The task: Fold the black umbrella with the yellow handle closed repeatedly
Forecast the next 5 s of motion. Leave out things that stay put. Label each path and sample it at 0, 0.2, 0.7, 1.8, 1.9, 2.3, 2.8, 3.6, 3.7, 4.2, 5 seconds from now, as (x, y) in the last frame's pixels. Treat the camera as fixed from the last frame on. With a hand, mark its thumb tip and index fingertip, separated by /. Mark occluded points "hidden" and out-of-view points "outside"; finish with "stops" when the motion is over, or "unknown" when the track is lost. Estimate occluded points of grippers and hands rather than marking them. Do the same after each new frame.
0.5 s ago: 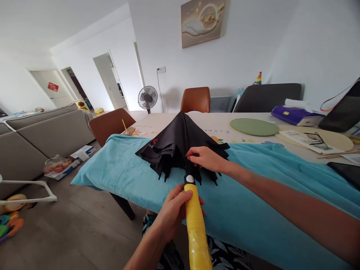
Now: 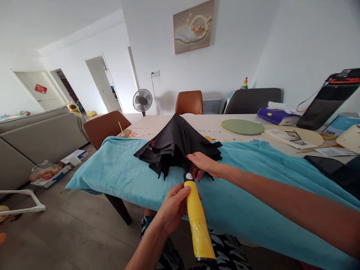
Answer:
black umbrella with yellow handle: (180, 151) (180, 151) (191, 149) (196, 153) (194, 152) (191, 153) stops
left hand: (189, 185)/(193, 189) (195, 185)/(193, 185) (207, 189)/(200, 189) (187, 153)/(195, 151) (184, 154)/(192, 152) (187, 155)/(192, 156) (184, 152)/(189, 146) (185, 178)/(191, 167) (184, 182)/(192, 170) (186, 187)/(193, 175) (189, 186)/(194, 172)
right hand: (184, 158)/(189, 163) (182, 155)/(185, 162) (185, 160)/(189, 164) (190, 157)/(191, 160) (191, 156)/(191, 160) (195, 151)/(191, 160) (188, 161)/(191, 164) stops

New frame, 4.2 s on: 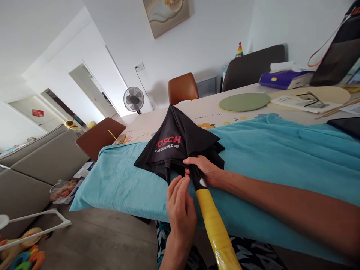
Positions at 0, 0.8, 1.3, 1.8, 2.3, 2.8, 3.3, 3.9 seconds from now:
left hand: (184, 193)/(190, 178) (188, 191)/(191, 173) (166, 190)/(166, 184) (172, 180)/(172, 180) (187, 176)/(188, 177) (183, 182)/(177, 180) (179, 176)/(179, 177) (186, 176)/(184, 174)

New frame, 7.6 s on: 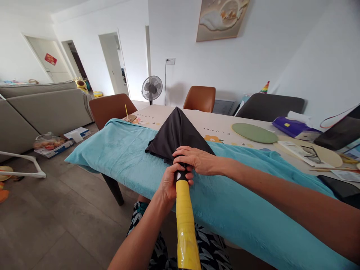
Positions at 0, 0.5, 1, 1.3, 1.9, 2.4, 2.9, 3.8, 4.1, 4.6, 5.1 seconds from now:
black umbrella with yellow handle: (180, 147) (181, 149) (175, 150) (174, 149) (174, 149) (173, 150) (176, 151) (191, 152) (192, 152) (198, 149) (202, 150)
left hand: (185, 168)/(188, 166) (192, 163)/(192, 168) (179, 161)/(181, 161) (174, 159)/(179, 159) (176, 159)/(180, 162) (172, 160)/(177, 159) (183, 163)/(184, 164) unknown
right hand: (186, 168)/(174, 165) (188, 166)/(173, 160) (203, 142)/(194, 123) (196, 153)/(187, 143) (188, 161)/(177, 162) (198, 152)/(203, 158) (213, 138)/(212, 145) (188, 159)/(188, 166) (190, 159)/(192, 165) (201, 159)/(203, 163) (199, 160)/(200, 163)

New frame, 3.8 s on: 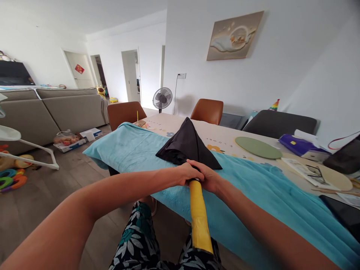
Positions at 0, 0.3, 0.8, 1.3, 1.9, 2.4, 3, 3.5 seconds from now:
black umbrella with yellow handle: (190, 155) (190, 155) (196, 154) (200, 155) stops
right hand: (186, 161)/(185, 167) (188, 162)/(190, 167) (198, 163)/(200, 166) (197, 164)/(197, 167) (196, 164)/(195, 167) (197, 166)/(200, 171) (197, 163)/(196, 167) (197, 165)/(199, 170)

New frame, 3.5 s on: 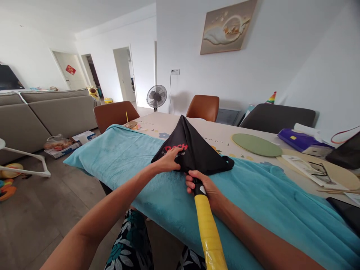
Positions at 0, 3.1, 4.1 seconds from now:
black umbrella with yellow handle: (192, 159) (195, 156) (201, 156)
left hand: (178, 165)/(185, 149) (189, 140)/(189, 147) (217, 149)/(221, 151)
right hand: (188, 172)/(191, 177) (181, 164)/(184, 169) (182, 166)/(184, 170)

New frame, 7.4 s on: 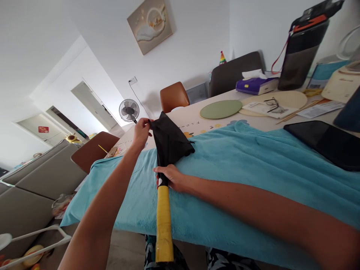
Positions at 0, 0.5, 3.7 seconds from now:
left hand: (150, 124)/(153, 121) (134, 158)/(134, 156) (164, 148)/(169, 151)
right hand: (153, 170)/(158, 171) (158, 160)/(161, 169) (157, 167)/(157, 169)

